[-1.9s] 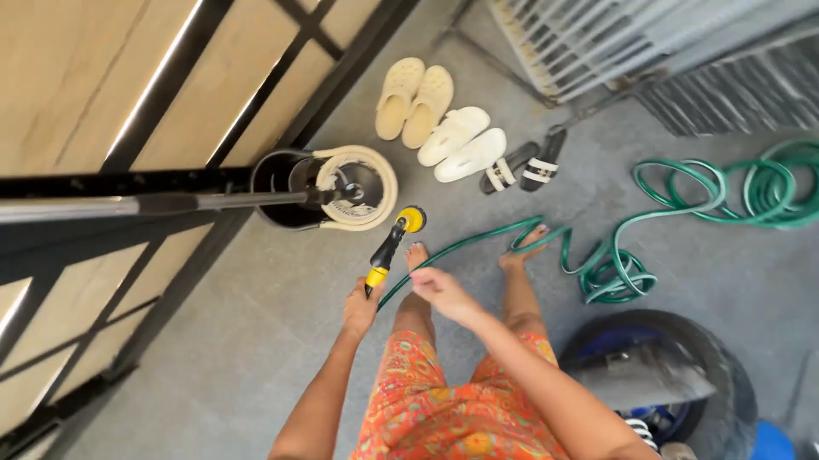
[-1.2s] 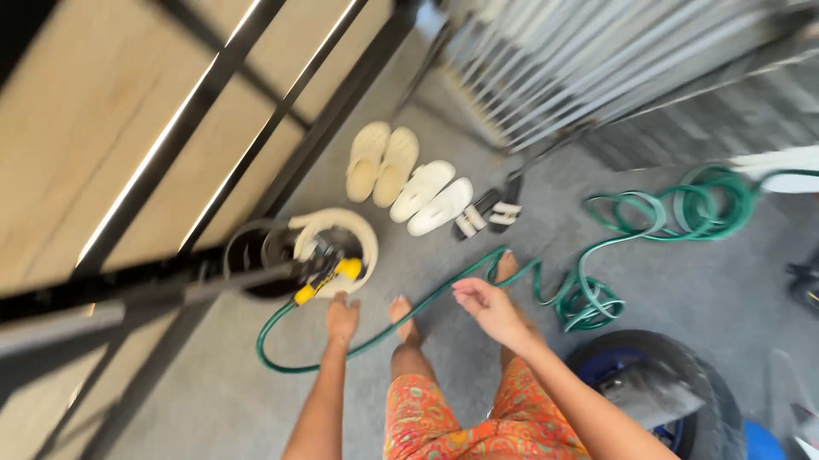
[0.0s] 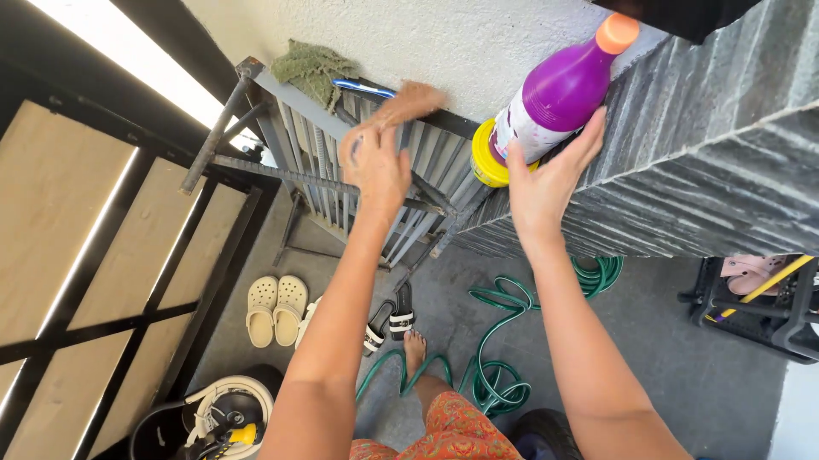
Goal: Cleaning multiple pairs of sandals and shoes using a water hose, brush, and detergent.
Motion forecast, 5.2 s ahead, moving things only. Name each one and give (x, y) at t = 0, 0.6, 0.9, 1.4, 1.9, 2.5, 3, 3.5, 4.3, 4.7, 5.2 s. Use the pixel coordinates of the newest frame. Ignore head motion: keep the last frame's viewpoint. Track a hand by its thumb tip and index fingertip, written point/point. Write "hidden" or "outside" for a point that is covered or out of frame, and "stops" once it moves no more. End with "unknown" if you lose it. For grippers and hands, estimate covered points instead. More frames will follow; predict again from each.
worn brown scouring pad: (394, 118) (440, 152) (401, 172) (351, 280) (307, 341) (293, 459) (282, 399) (304, 364) stops
round yellow lid: (490, 153) (487, 158) (452, 177) (384, 261) (325, 349) outside (285, 381) (304, 369) (297, 362) (318, 354) (319, 368)
tub of white detergent paste: (490, 161) (487, 166) (449, 180) (384, 264) (328, 349) outside (290, 380) (308, 368) (301, 361) (323, 353) (321, 369)
purple bottle with orange cap: (553, 100) (555, 97) (556, 107) (547, 126) outside stops
black and beige spin mop bucket with mop: (209, 424) (209, 424) (209, 424) (209, 424) (209, 424) (209, 424) (209, 424) (214, 424) (213, 426) (228, 423) (228, 423)
black slide sandal with buckled cream strap: (402, 312) (402, 312) (402, 312) (402, 312) (402, 312) (402, 312) (402, 312) (402, 312) (402, 312) (402, 312) (375, 289)
left hand: (404, 156)/(394, 127) (484, 165)/(479, 178) (429, 186)/(429, 194) (352, 278)/(364, 268) (323, 349)/(327, 343) (289, 448)/(300, 442) (278, 400)/(264, 373) (279, 357)/(280, 356) (292, 387)/(291, 382) (310, 350)/(313, 349) (317, 366)/(322, 352)
right hand: (511, 144)/(601, 110) (504, 123)/(617, 90) (504, 131)/(620, 98) (510, 152)/(611, 125) (331, 407)/(322, 305) outside/(274, 418) (302, 405)/(283, 361) (324, 380)/(294, 366) (316, 375)/(288, 360) (338, 365)/(311, 342) (378, 297)/(376, 280)

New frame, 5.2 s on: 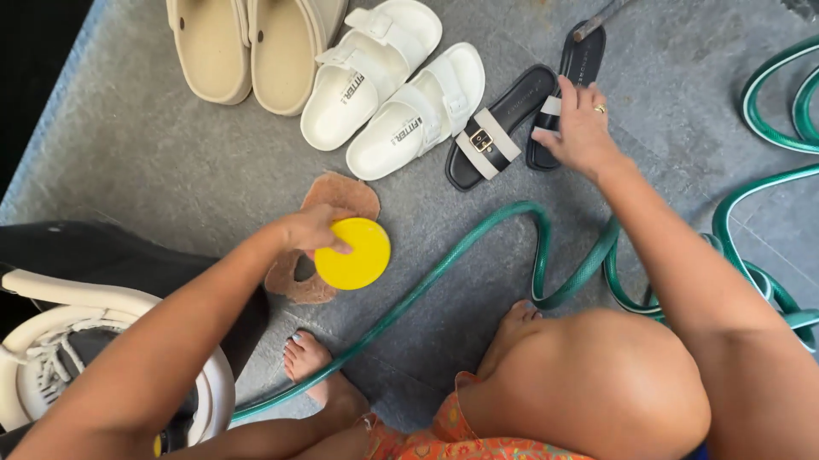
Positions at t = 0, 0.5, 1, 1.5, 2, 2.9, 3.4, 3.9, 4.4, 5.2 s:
round yellow lid: (352, 253) (344, 241) (339, 221) stops
tub of white detergent paste: (352, 254) (349, 242) (333, 152) stops
black slide sandal with buckled cream strap: (499, 129) (516, 119) (664, 113) (652, 117) (576, 166) stops
black slide sandal with buckled cream strap: (564, 100) (548, 157) (615, 183) (648, 167) (596, 188) stops
left hand: (348, 249)/(358, 218) (374, 201)/(375, 198) (420, 217)/(424, 209) (387, 195)/(381, 198) (636, 41)/(645, 36) unknown
right hand: (536, 128)/(561, 76) (518, 142)/(519, 146) (687, 122)/(658, 114) (685, 111)/(673, 130) (631, 73)/(629, 57) unknown

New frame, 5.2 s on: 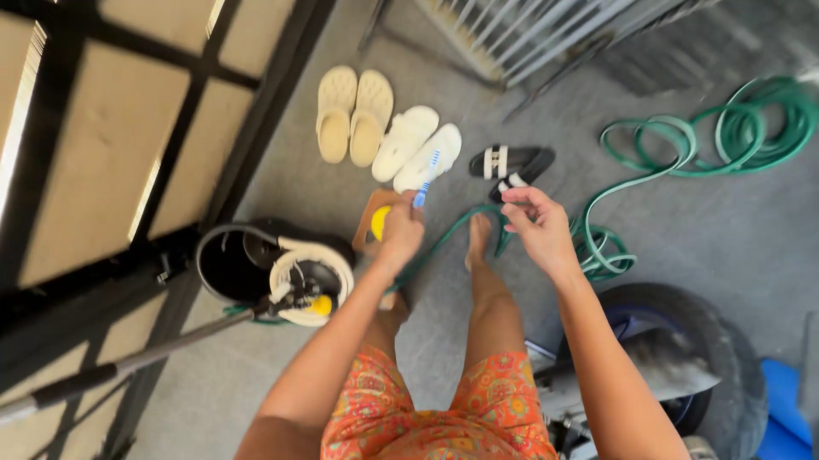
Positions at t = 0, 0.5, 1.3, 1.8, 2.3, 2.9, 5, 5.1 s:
yellow and black hose spray nozzle: (311, 305) (311, 305) (311, 305) (311, 305) (311, 305) (242, 284) hidden (354, 142)
green garden hose: (591, 243) (591, 243) (591, 243) (591, 243) (591, 243) (591, 243) (486, 240) (499, 243)
black slide sandal with buckled cream strap: (522, 176) (522, 176) (489, 139) (491, 185) stops
blue and white toothbrush: (426, 183) (383, 181) (398, 194) (398, 219) stops
left hand: (415, 207)/(416, 193) (375, 193)/(373, 191) (398, 192)/(393, 189) (331, 223)/(340, 221) (284, 247)/(284, 244) (266, 276)/(263, 268) unknown
right hand: (508, 208)/(505, 197) (434, 175)/(432, 167) (487, 152)/(502, 131) (373, 208)/(371, 204) (321, 253)/(320, 254) (304, 270)/(296, 267) (501, 239)/(513, 233) (530, 235)/(540, 230)

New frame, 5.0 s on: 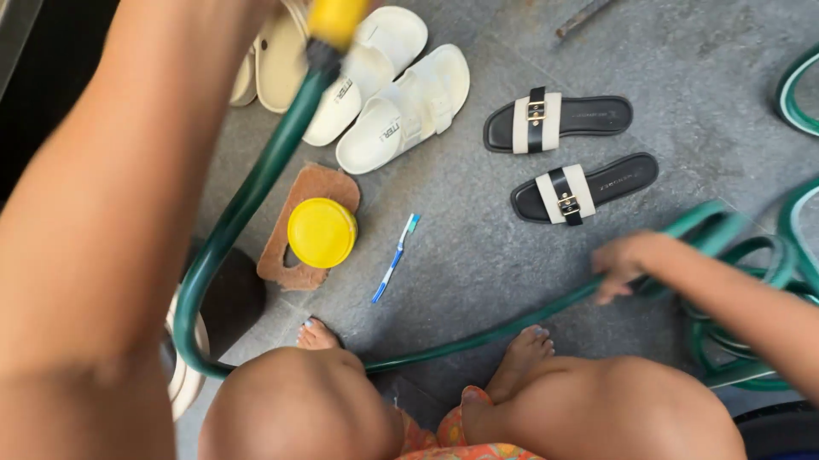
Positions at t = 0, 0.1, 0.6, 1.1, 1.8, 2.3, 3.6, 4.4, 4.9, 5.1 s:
yellow and black hose spray nozzle: hidden (283, 50) (437, 133) (442, 158) (437, 144) (406, 194) (403, 209) (374, 198) (399, 186) (416, 185)
green garden hose: (563, 304) (573, 301) (575, 300) (569, 320) (568, 304) (632, 295) (574, 296) (579, 284) stops
black slide sandal with buckled cream strap: (557, 123) (557, 123) (557, 123) (557, 123) (557, 123) (557, 123) (557, 123) (563, 86) (553, 93) (523, 109)
right hand: (601, 306)/(624, 294) (642, 292)/(661, 285) (573, 266)/(568, 256) (500, 418)/(489, 416) (590, 274)/(589, 273) (721, 232)/(718, 232) (412, 129)/(418, 158) (578, 74)/(570, 68) (585, 77)/(565, 71) (549, 86)/(531, 79)

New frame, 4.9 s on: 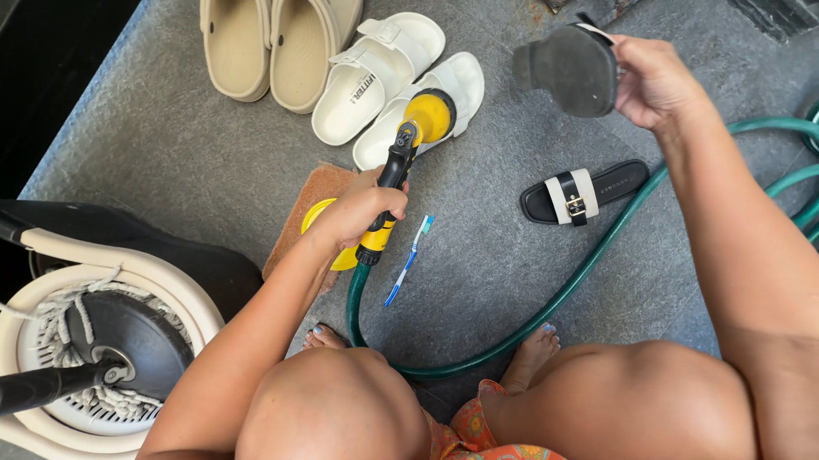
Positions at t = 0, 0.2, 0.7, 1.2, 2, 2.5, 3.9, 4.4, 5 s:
yellow and black hose spray nozzle: (401, 164) (426, 162) (435, 160) (474, 163) (441, 148) (445, 146) (380, 165) (398, 141) (393, 153)
green garden hose: (589, 268) (593, 266) (593, 266) (604, 273) (629, 271) (619, 267) (601, 259) (581, 267) (591, 269)
black slide sandal with buckled cream strap: (569, 69) (541, 84) (534, 84) (537, 91) (562, 95) (571, 95) (578, 119) stops
black slide sandal with buckled cream strap: (584, 193) (584, 193) (584, 193) (584, 193) (584, 193) (584, 193) (533, 118) (512, 70) (507, 73)
left hand: (403, 207)/(404, 196) (418, 215)/(424, 199) (417, 222)/(421, 207) (447, 230)/(450, 210) (411, 222)/(428, 199) (411, 228)/(430, 204) (364, 223)/(382, 204) (382, 211)/(395, 191) (380, 226)/(394, 205)
right hand: (609, 51)/(587, 44) (570, 58)/(551, 52) (554, 67)/(534, 56) (542, 76)/(524, 64) (548, 77)/(529, 66) (555, 79)/(535, 68) (535, 69)/(526, 82) (501, 19)/(500, 32) (497, 22)/(496, 41)

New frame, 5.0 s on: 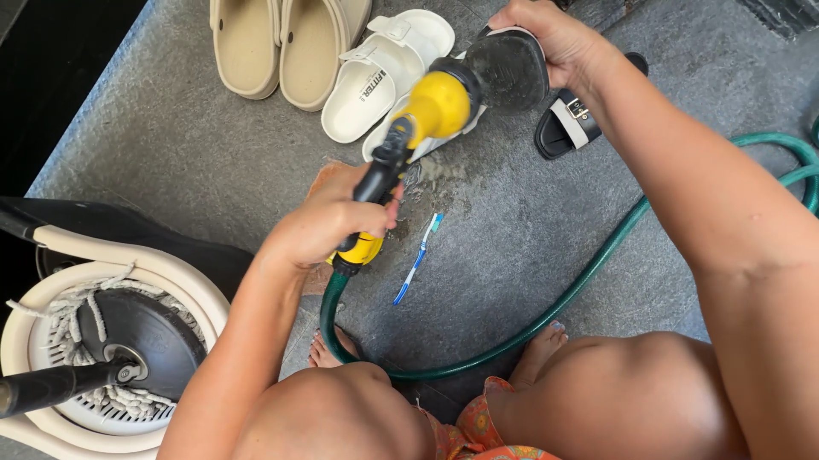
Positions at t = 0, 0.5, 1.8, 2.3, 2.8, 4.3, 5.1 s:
yellow and black hose spray nozzle: (394, 153) (376, 155) (324, 140) stops
green garden hose: (595, 262) (590, 257) (603, 239) stops
round yellow lid: (352, 249) (352, 249) (361, 225) (374, 231) (370, 234) (332, 295) (332, 295)
tub of white detergent paste: (352, 249) (352, 249) (361, 225) (376, 233) (373, 235) (366, 226) (366, 226)
black slide sandal with buckled cream strap: (507, 69) (500, 72) (571, 204) (571, 204) (571, 204) (571, 204) (564, 204)
blue and white toothbrush: (418, 258) (418, 258) (418, 258) (418, 258) (418, 258) (422, 178) (375, 233)
left hand: (385, 226)/(398, 205) (366, 224)/(385, 201) (373, 264)/(383, 186) (393, 272)/(368, 197) (389, 277)/(372, 197) (421, 202)/(423, 174) (369, 275)/(367, 249)
right hand: (495, 19)/(495, 38) (489, 22)/(487, 38) (421, 258)/(399, 197) (377, 262)/(376, 202) (381, 266)/(374, 201) (518, 193)/(506, 179) (561, 216)/(587, 191)

